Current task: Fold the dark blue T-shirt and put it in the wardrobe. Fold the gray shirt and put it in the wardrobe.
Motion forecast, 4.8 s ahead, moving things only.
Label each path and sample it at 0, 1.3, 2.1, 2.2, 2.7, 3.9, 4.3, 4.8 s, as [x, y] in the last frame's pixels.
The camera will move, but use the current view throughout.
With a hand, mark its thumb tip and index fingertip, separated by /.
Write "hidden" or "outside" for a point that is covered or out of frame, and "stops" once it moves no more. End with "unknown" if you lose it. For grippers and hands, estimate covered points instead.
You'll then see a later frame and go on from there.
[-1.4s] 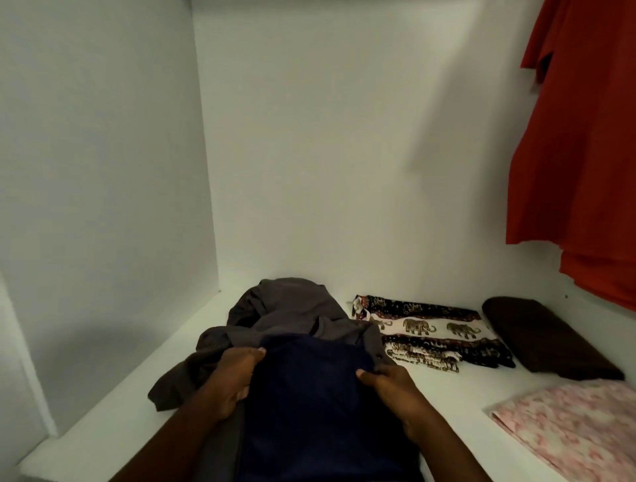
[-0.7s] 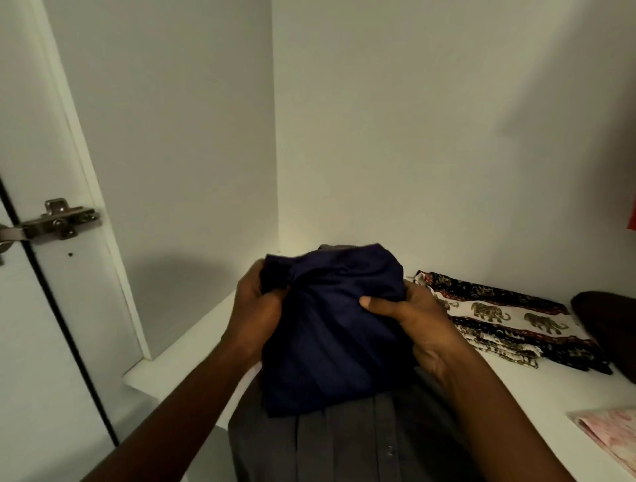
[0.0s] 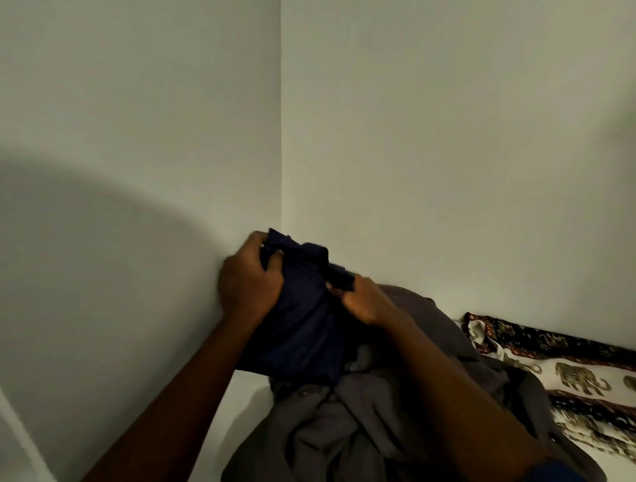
gray hooded shirt: [373, 412] [373, 412] [373, 412] [373, 412] outside outside outside hidden
left hand: [277, 250]/[276, 246] [351, 331]/[332, 303] [360, 323]/[339, 318] [367, 336]/[350, 345] outside [490, 302]/[488, 292] unknown
right hand: [328, 288]/[324, 284] [368, 290]/[379, 310] [385, 295]/[394, 325] [395, 307]/[406, 337] outside outside/[599, 372] unknown

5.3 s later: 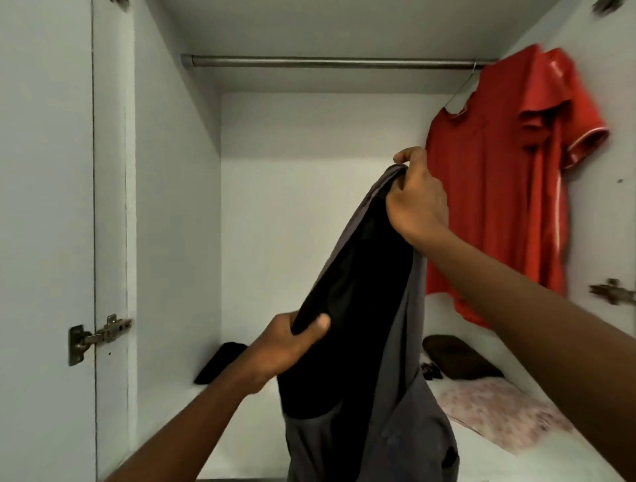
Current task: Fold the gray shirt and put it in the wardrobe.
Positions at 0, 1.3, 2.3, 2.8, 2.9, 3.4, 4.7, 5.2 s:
gray hooded shirt: [368, 383] [381, 463] [335, 466] [333, 475] [335, 475] outside outside outside
left hand: [335, 331]/[327, 336] [248, 262]/[239, 292] [263, 368]/[261, 384] [256, 401]/[236, 409] [248, 402]/[233, 409] [324, 394]/[320, 389] [333, 440]/[330, 437] [338, 424]/[338, 422]
right hand: [411, 182]/[405, 160] [494, 273]/[486, 251] [333, 356]/[331, 349] [413, 411]/[425, 409] [416, 413]/[425, 411] [344, 406]/[347, 413] [346, 427]/[349, 426] [348, 427]/[351, 427]

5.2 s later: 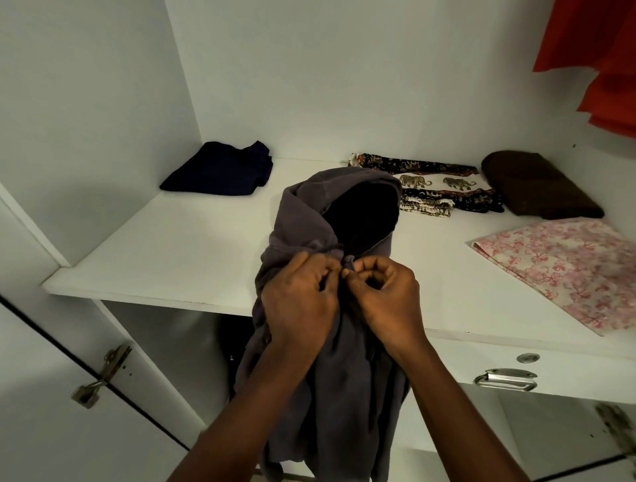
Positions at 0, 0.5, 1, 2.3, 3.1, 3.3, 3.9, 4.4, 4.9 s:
gray hooded shirt: [333, 328] [334, 324] [335, 324] [323, 331] [326, 332] [320, 336] [317, 338] [337, 284] [337, 237]
left hand: [331, 266]/[331, 265] [328, 273]/[323, 262] [330, 275]/[327, 256] [284, 327]/[275, 336] [325, 350]/[314, 346] [301, 351]/[295, 355] [319, 239]/[317, 253] [326, 196]/[325, 209] [307, 154]/[307, 165]
right hand: [346, 271]/[350, 272] [342, 277]/[345, 272] [337, 277]/[339, 274] [347, 284]/[355, 275] [387, 371]/[383, 354] [383, 370]/[378, 366] [345, 245]/[350, 245] [350, 192]/[350, 196] [350, 153]/[352, 147]

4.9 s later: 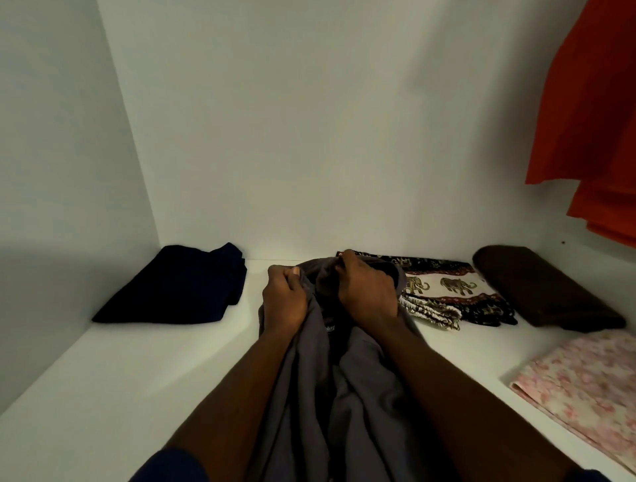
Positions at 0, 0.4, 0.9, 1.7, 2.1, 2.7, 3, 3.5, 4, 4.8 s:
gray hooded shirt: [336, 378] [346, 356] [321, 364] [325, 405] [319, 406] [321, 408] [325, 416] [348, 428] [336, 458] outside
left hand: [290, 268]/[291, 279] [297, 249]/[297, 261] [291, 281]/[282, 283] [313, 320]/[311, 305] [311, 317]/[306, 313] [316, 323]/[315, 309] [301, 329]/[289, 311] [275, 309]/[263, 305] [274, 318]/[283, 332] [342, 453]/[344, 437]
right hand: [343, 268]/[344, 259] [329, 276]/[339, 285] [325, 293]/[339, 288] [325, 323]/[329, 329] [325, 327]/[325, 322] [327, 326]/[324, 327] [345, 269]/[349, 263] [390, 346]/[407, 352] [365, 400]/[355, 374] [370, 432]/[385, 417]

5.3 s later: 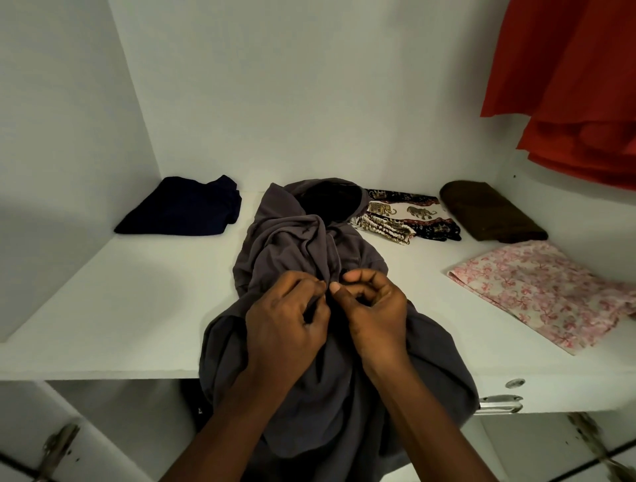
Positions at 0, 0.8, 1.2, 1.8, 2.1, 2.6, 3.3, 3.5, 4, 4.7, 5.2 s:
gray hooded shirt: [330, 333] [328, 343] [345, 339] [327, 353] [333, 348] [326, 347] [339, 352] [336, 352] [355, 342] [307, 343] [314, 363]
left hand: [321, 296]/[323, 290] [301, 311]/[302, 317] [306, 302]/[313, 303] [315, 312]/[311, 310] [332, 323]/[328, 326] [326, 323]/[324, 335] [329, 269]/[336, 291] [321, 226]/[337, 234] [337, 184]/[355, 199] [334, 340]/[331, 327] [328, 352]/[325, 341]
right hand: [334, 285]/[344, 280] [352, 274]/[358, 260] [409, 261]/[406, 261] [339, 314]/[345, 287] [349, 301]/[361, 294] [342, 299]/[350, 292] [364, 322]/[357, 281] [386, 336]/[369, 313] [441, 231]/[441, 239] [344, 329]/[337, 326] [352, 353]/[350, 346]

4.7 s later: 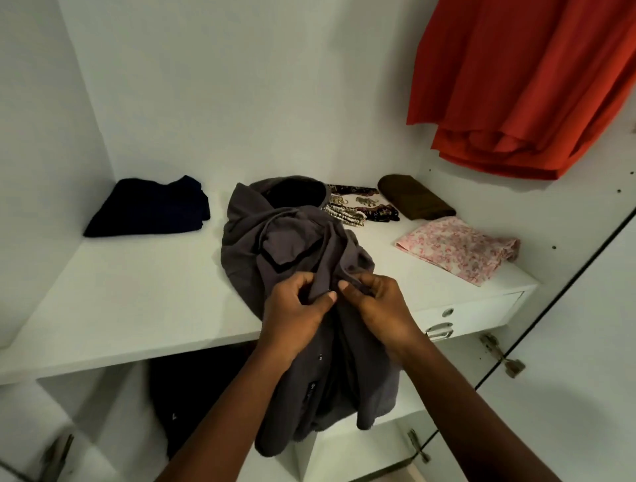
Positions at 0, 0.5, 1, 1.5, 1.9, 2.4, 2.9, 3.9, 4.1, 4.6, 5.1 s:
gray hooded shirt: [313, 298] [329, 303] [348, 304] [350, 309] [342, 315] [330, 316] [321, 321] [315, 325] [316, 325] [316, 309] [317, 280]
left hand: [334, 292]/[329, 284] [340, 293]/[335, 286] [356, 303]/[358, 302] [354, 316]/[359, 305] [344, 347]/[339, 345] [302, 363]/[317, 372] [334, 413]/[322, 397] [324, 424]/[316, 429] [317, 419]/[310, 420] [289, 308]/[290, 301] [301, 198]/[302, 201]
right hand: [341, 282]/[335, 281] [355, 292]/[353, 287] [365, 311]/[360, 303] [364, 316]/[359, 306] [374, 318]/[374, 308] [364, 382]/[358, 377] [338, 412]/[337, 401] [335, 422]/[330, 417] [336, 414]/[327, 415] [350, 283]/[343, 286] [317, 215]/[322, 213]

